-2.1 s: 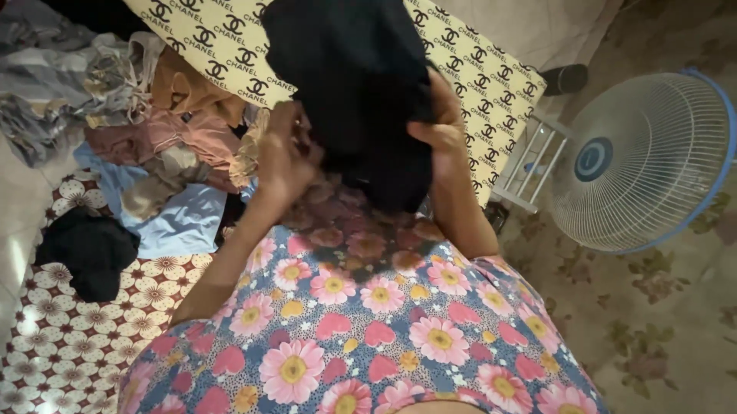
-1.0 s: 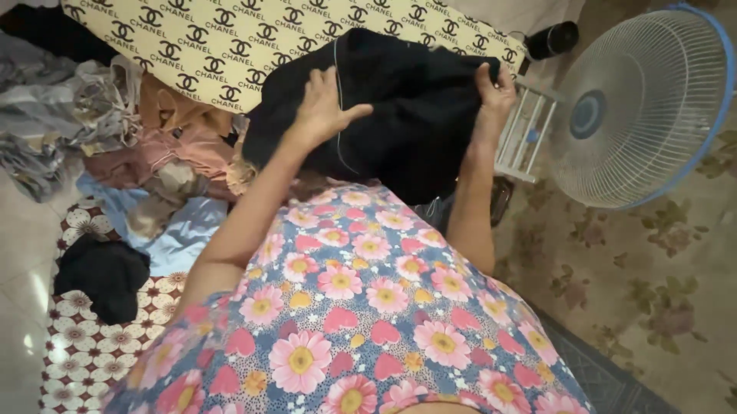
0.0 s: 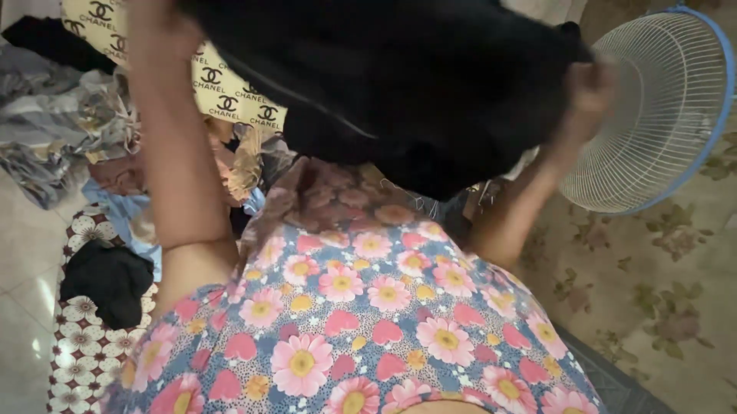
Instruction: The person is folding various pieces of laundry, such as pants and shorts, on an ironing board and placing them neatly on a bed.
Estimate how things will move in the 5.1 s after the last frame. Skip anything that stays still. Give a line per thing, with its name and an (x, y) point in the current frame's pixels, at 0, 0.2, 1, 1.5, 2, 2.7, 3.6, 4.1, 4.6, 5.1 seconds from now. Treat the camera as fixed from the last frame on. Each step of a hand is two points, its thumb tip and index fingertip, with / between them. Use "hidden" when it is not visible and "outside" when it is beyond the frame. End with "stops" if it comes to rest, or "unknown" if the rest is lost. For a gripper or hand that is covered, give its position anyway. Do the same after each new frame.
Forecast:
black pants: (391, 86) (366, 89) (372, 92) (346, 79) (345, 96) (325, 84) (353, 91) (340, 92) (351, 92) (341, 91)
left hand: (255, 29)/outside (280, 57)/(258, 29) (343, 105)/(353, 104) (246, 91)/(259, 75) (317, 32)/(323, 25) (230, 2)/outside (300, 64)/(286, 65) (297, 61)/(295, 51) (338, 53)/(337, 46) outside/(299, 1)
right hand: (555, 68)/(562, 69) (458, 98)/(471, 77) (354, 63)/(347, 48) (432, 19)/(440, 6) (374, 50)/(377, 45) (336, 82)/(331, 70) outside/(441, 20) (384, 18)/(402, 45) (342, 89)/(350, 50) (385, 82)/(366, 63)

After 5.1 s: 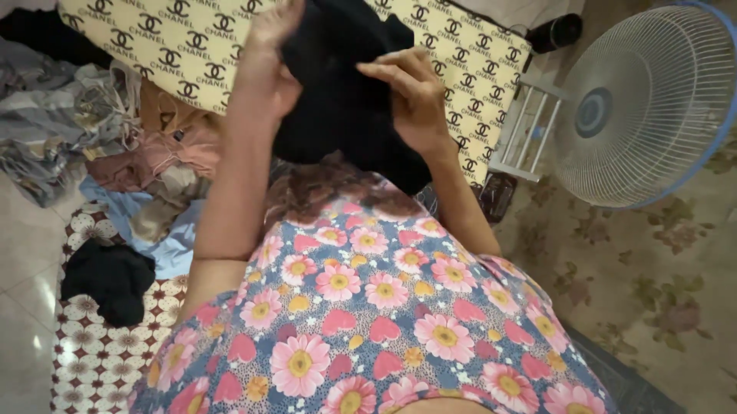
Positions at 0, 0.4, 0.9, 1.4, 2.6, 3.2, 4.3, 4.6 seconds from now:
black pants: (343, 98) (334, 96) (351, 92) (329, 81) (349, 100) (336, 98) (366, 98) (363, 103)
left hand: outside/(298, 7) outside/(273, 5) (318, 59)/(306, 53) (276, 41)/(280, 47) (345, 76)/(324, 76) (347, 81)/(343, 73) (378, 98)/(367, 71) (360, 87)/(354, 76)
right hand: (387, 86)/(368, 69) (361, 64)/(350, 48) (374, 40)/(367, 35) (343, 79)/(340, 69) (395, 95)/(386, 88) (358, 100)/(351, 93) (411, 68)/(423, 65) (438, 55)/(445, 48)

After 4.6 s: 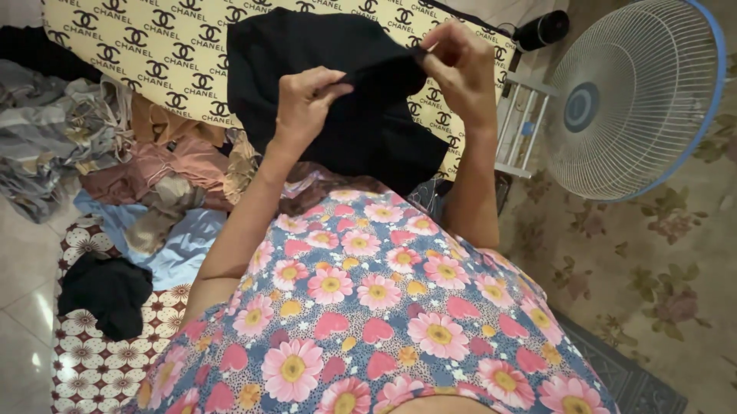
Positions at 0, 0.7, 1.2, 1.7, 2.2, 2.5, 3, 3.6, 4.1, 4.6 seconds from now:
black pants: (351, 103) (341, 99) (332, 99) (339, 99) (341, 101) (350, 92) (351, 98) (344, 106) (315, 28) (344, 59)
left hand: (348, 87)/(341, 77) (321, 65)/(322, 48) (303, 64)/(301, 49) (323, 67)/(316, 52) (317, 61)/(328, 50) (275, 80)/(232, 57) (241, 57)/(255, 60) (223, 59)/(250, 49) (162, 46)/(169, 24) (226, 48)/(222, 51)
right hand: (423, 52)/(429, 45) (372, 93)/(360, 80) (349, 111)/(352, 93) (368, 114)/(352, 100) (394, 113)/(392, 89) (600, 54)/(639, 40) (508, 152)/(541, 91) (463, 142)/(464, 125) (540, 82)/(560, 77) (463, 121)/(462, 113)

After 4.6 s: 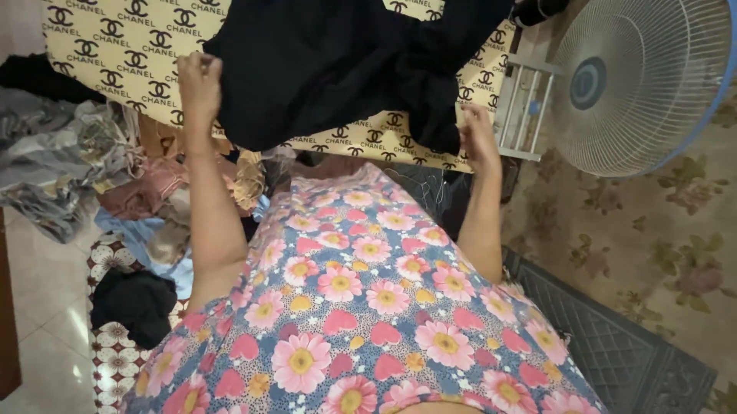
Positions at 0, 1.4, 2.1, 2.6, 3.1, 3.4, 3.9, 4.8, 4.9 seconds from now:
black pants: (334, 63) (278, 75) (289, 68) (269, 98) (269, 80) (256, 84) (253, 93) (236, 97) (229, 97)
left hand: (216, 64)/(213, 67) (44, 23)/(29, 6) (119, 67)/(99, 58) (156, 121)/(150, 116) (210, 76)/(198, 60) (203, 76)/(181, 55) (230, 100)/(215, 95) (194, 94)/(191, 95) (187, 94)/(182, 95)
right hand: (460, 117)/(460, 108) (630, 136)/(666, 125) (580, 104)/(591, 85) (433, 81)/(437, 67) (259, 99)/(265, 57) (264, 97)/(269, 58) (260, 105)/(257, 67) (248, 106)/(250, 87) (245, 106)/(244, 89)

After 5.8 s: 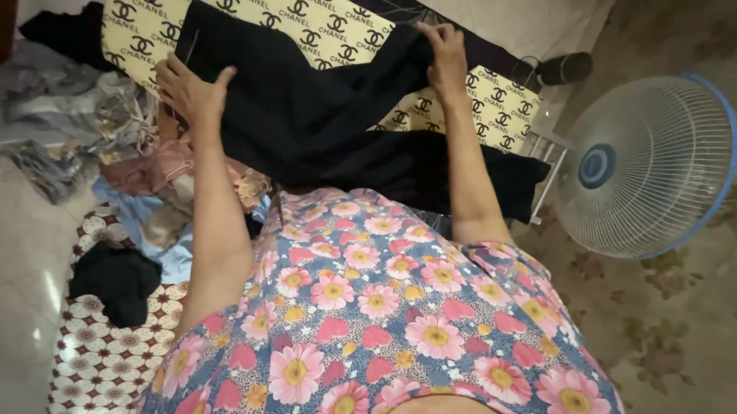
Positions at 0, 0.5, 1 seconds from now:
black pants: (317, 127) (287, 108) (261, 128)
left hand: (228, 67)/(167, 53) (137, 75)/(88, 55) (133, 92)/(75, 72)
right hand: (437, 53)/(415, 23) (492, 68)/(489, 59) (481, 118)/(485, 103)

